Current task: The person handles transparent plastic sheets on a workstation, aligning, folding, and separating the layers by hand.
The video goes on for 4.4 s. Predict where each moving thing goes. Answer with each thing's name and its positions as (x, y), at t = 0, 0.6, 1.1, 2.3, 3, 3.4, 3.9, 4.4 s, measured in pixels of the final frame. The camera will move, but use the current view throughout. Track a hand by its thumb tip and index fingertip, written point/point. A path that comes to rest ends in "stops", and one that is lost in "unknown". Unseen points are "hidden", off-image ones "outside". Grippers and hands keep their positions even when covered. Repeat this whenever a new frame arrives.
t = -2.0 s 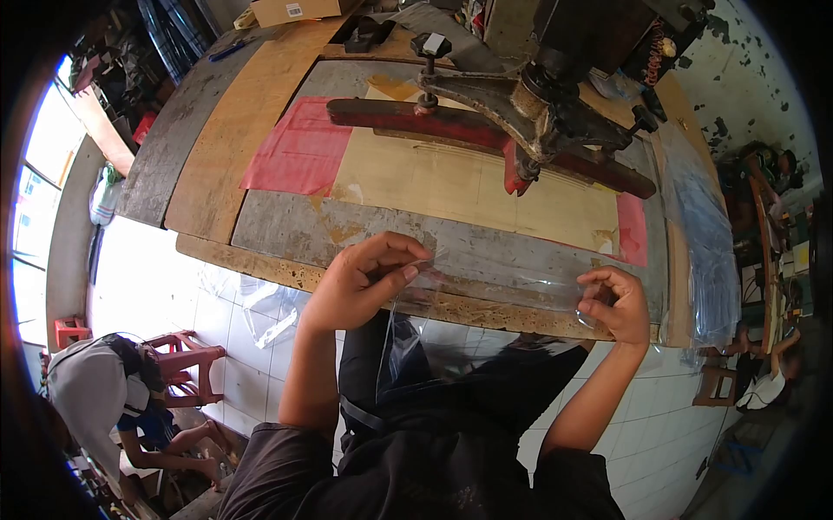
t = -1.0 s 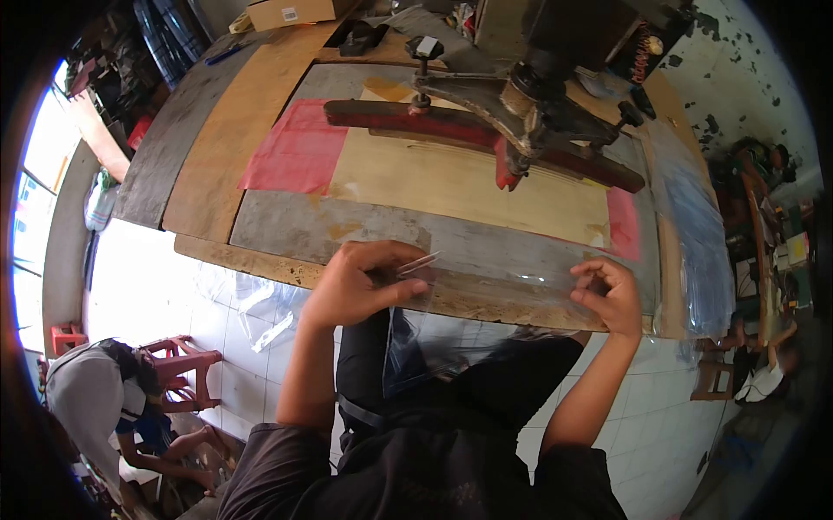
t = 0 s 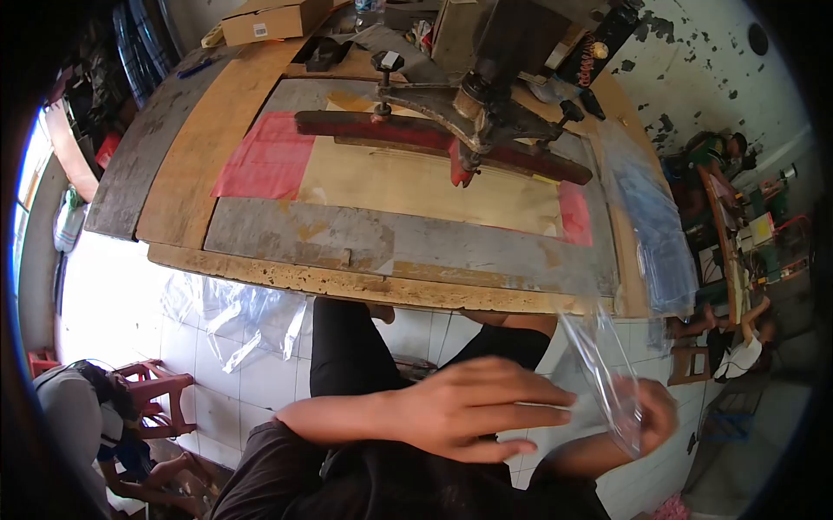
clear plastic sheet: (603, 370) (496, 373) (493, 365) (467, 354) (455, 382) (453, 376) (456, 373) (458, 367)
left hand: (523, 462)/(560, 405) (417, 340)/(423, 356) (411, 334)/(420, 351) (478, 373)/(486, 367) (469, 372)/(482, 360) (458, 352)/(473, 348) (468, 364)/(477, 349) (468, 361)/(474, 341)
right hand: (610, 416)/(642, 389) (661, 366)/(661, 333) (619, 344)/(616, 326) (471, 382)/(489, 339) (455, 406)/(476, 324) (452, 387)/(473, 317) (469, 366)/(481, 325) (477, 354)/(484, 328)

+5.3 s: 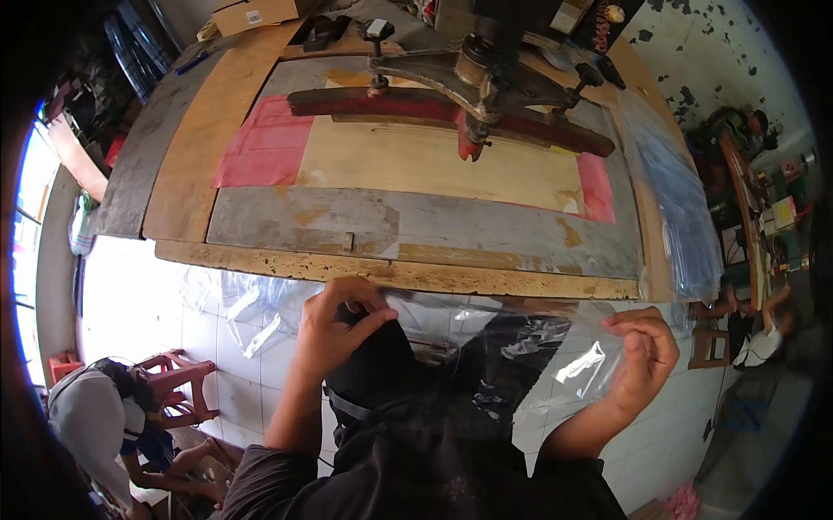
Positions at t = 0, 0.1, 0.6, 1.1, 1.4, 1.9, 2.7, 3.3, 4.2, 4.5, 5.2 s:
clear plastic sheet: (492, 361) (493, 356) (514, 357) (469, 276) (460, 274) (464, 261) (464, 284) (463, 287) (463, 288) (466, 289) (456, 292)
left hand: (391, 311)/(375, 290) (387, 302)/(364, 266) (418, 302)/(393, 249) (380, 217)/(370, 163) (376, 216)/(370, 174) (372, 208)/(368, 171) (359, 213)/(357, 179) (356, 217)/(348, 182) (359, 214)/(354, 182) stops
right hand: (626, 334)/(621, 324) (639, 337)/(631, 326) (664, 324)/(653, 316) (568, 202)/(562, 208) (569, 207)/(565, 211) (570, 214)/(569, 211) (561, 227)/(567, 210) (563, 225)/(561, 209) stops

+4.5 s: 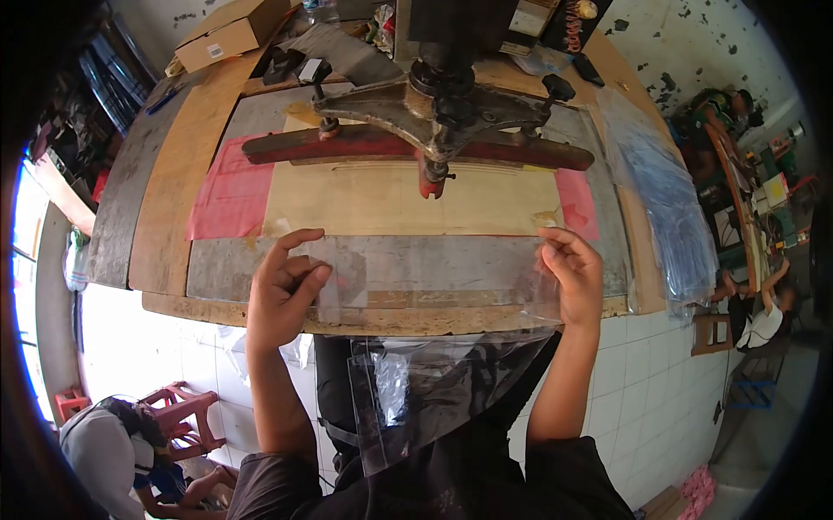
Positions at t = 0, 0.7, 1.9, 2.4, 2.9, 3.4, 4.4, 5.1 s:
right hand: (542, 250)/(541, 231) (540, 249)/(537, 235) (540, 257)/(536, 239) (536, 260)/(534, 246) (534, 261)/(533, 247) (533, 259)/(532, 249) (536, 271)/(540, 251) (531, 297)/(545, 275)

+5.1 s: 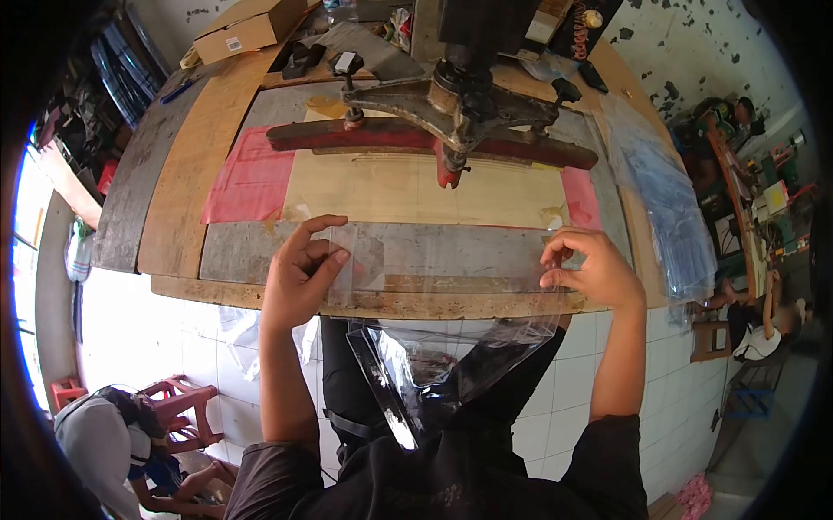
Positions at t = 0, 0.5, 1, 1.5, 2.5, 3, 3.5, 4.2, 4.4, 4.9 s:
right hand: (540, 282)/(553, 262) (553, 265)/(563, 261) (553, 258)/(561, 257) (551, 266)/(562, 262) (552, 257)/(561, 256) (553, 259)/(563, 258) (556, 261)/(565, 259) (561, 254)/(575, 246) (564, 254)/(579, 246) (573, 256)/(583, 242)

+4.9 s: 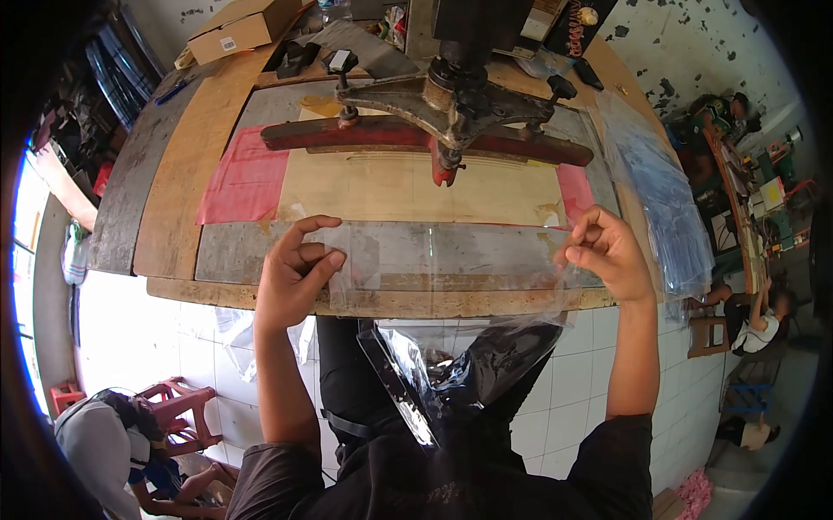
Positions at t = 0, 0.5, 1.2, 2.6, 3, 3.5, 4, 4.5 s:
clear plastic sheet: (448, 317) (445, 318) (439, 290) (437, 283) (437, 290) (439, 289) (445, 296) (448, 295)
left hand: (338, 255)/(333, 224) (341, 250)/(334, 219) (349, 202)/(354, 179) (317, 225)/(317, 203) (312, 228)/(313, 205) (318, 230)/(316, 204) (326, 232)/(308, 185) (328, 232)/(315, 187)
right hand: (569, 253)/(580, 239) (554, 226)/(562, 215) (523, 195)/(526, 193) (563, 214)/(560, 217) (572, 214)/(566, 217) (576, 210)/(566, 214) (586, 200)/(574, 208) (587, 202)/(576, 210)

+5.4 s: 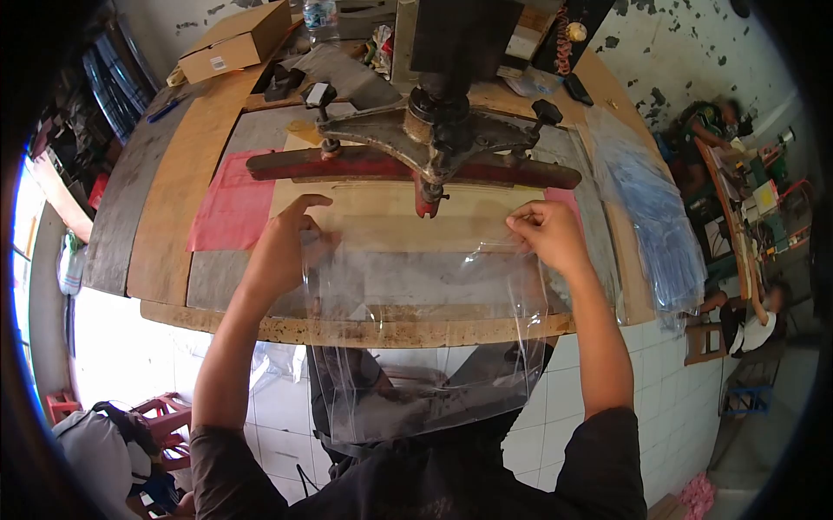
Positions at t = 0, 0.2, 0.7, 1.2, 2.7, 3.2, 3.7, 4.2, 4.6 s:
left hand: (333, 236)/(328, 208) (336, 237)/(333, 217) (330, 241)/(330, 218) (307, 260)/(308, 261) (304, 259)/(303, 244) (303, 260)/(305, 247) (306, 262)/(306, 246) (317, 272)/(310, 235) (319, 273)/(313, 237)
right hand: (510, 220)/(513, 225) (510, 219)/(517, 223) (511, 224)/(516, 218) (532, 268)/(533, 251) (543, 282)/(549, 280) (543, 273)/(549, 271) (538, 267)/(555, 260) (534, 260)/(545, 253) (534, 259)/(547, 255)

